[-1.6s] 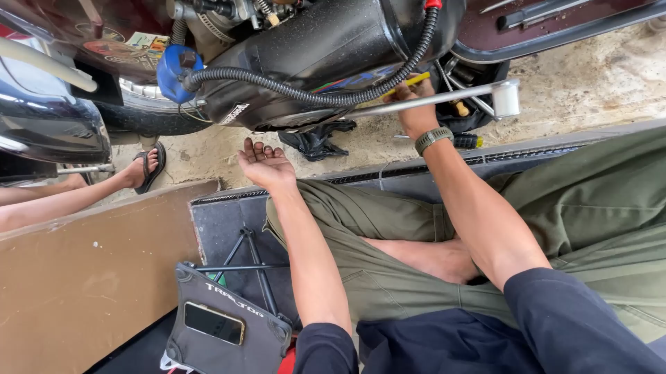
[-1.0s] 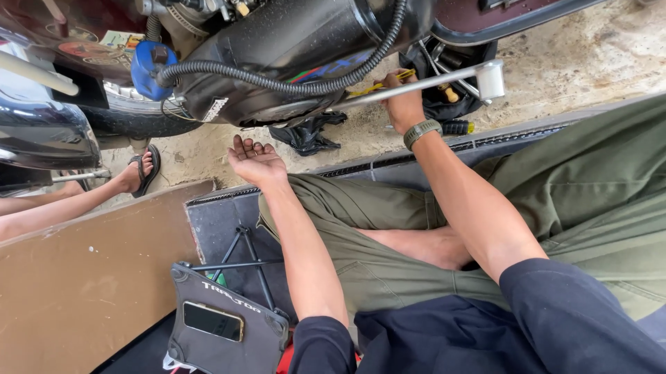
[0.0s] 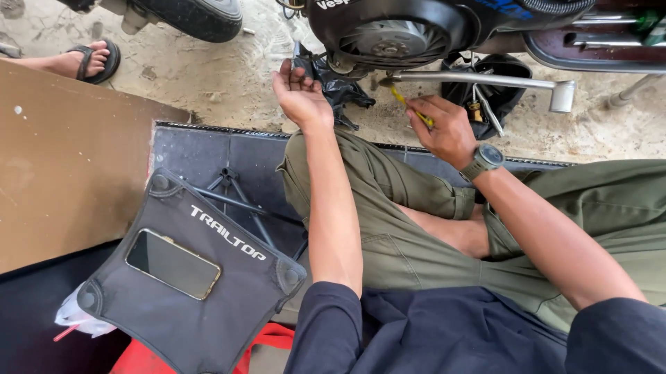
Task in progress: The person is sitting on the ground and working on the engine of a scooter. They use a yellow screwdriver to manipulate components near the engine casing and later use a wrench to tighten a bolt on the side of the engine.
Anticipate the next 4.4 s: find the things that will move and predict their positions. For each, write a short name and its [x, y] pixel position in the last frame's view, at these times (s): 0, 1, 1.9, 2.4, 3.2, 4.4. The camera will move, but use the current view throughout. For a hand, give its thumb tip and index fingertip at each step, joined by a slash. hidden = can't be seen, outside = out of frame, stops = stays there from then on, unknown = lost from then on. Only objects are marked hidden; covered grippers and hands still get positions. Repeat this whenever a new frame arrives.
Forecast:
yellow-handled small brush: [408, 104] [425, 97] [408, 106] [376, 88] [389, 86] [378, 90]
right hand: [408, 111]/[406, 104] [432, 107]/[427, 98] [418, 115]/[408, 112] [390, 104]/[386, 90] [403, 98]/[396, 88] [390, 104]/[386, 98]

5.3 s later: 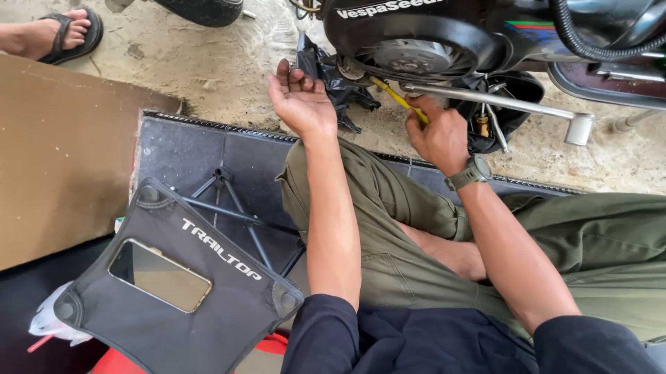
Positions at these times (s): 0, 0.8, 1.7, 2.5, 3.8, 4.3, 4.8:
yellow-handled small brush: [399, 99] [402, 118] [381, 104] [397, 106] [362, 90] [357, 88] [371, 93]
left hand: [271, 78]/[285, 65] [268, 79]/[282, 65] [261, 84]/[271, 69] [258, 86]/[268, 71] stops
right hand: [413, 113]/[410, 104] [412, 131]/[409, 124] [395, 114]/[391, 105] [409, 116]/[406, 109] [375, 104]/[372, 95] [369, 104]/[364, 97] [383, 108]/[377, 101]

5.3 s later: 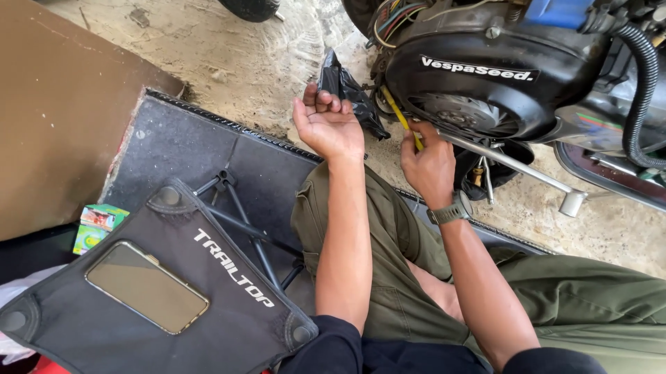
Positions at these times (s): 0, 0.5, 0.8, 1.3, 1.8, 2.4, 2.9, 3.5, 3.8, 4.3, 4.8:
yellow-handled small brush: [402, 118] [411, 133] [409, 128] [411, 130] [412, 149] [413, 149] [413, 130] [411, 129] [400, 134] [408, 150] [403, 141]
right hand: [412, 134]/[405, 125] [423, 149]/[416, 138] [417, 146]/[411, 136] [419, 148]/[414, 137] [421, 167]/[417, 155] [421, 168]/[422, 156] [419, 148]/[418, 141] [415, 148]/[412, 143] [408, 154]/[403, 147] [418, 167]/[418, 163] [412, 156]/[413, 153]

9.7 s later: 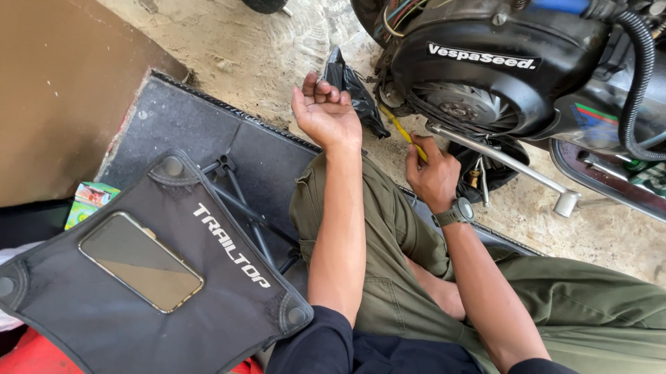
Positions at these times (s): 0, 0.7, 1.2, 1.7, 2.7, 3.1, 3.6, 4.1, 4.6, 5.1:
yellow-handled small brush: [403, 132] [397, 128] [419, 166] outside outside outside outside [661, 197] [600, 184] [474, 176]
left hand: [294, 90]/[311, 77] [293, 91]/[310, 78] [376, 80]/[363, 73] [630, 93]/[534, 12] [583, 63]/outside [602, 56]/outside [574, 59]/outside [566, 65]/outside [496, 117]/[467, 92] [380, 98]/[376, 93]
right hand: [413, 147]/[409, 140] [407, 142]/[402, 136] [428, 180]/[432, 174] [651, 209]/[635, 198] outside/[645, 191] outside/[641, 193] [646, 214]/[619, 206] [632, 221]/[609, 212] [582, 211]/[559, 203] [485, 191]/[478, 185]

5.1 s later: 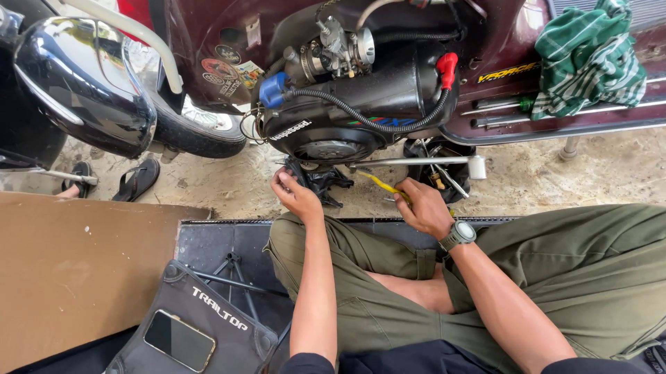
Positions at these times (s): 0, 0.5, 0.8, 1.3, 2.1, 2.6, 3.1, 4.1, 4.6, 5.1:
yellow-handled small brush: [384, 186] [383, 195] [384, 196] [385, 195] [352, 191] [343, 175] [343, 175] [342, 175] [332, 177] [349, 180]
left hand: [282, 174]/[284, 170] [265, 171]/[266, 166] [261, 176]/[269, 169] [261, 178]/[271, 172] [260, 179]/[269, 172] stops
right hand: [397, 193]/[395, 190] [396, 202]/[395, 197] [396, 202]/[396, 198] [398, 200]/[398, 196] [366, 196]/[363, 193] [358, 183]/[355, 182] [358, 184]/[354, 182] [356, 184]/[353, 183] [347, 188]/[344, 187] [364, 192]/[360, 188]

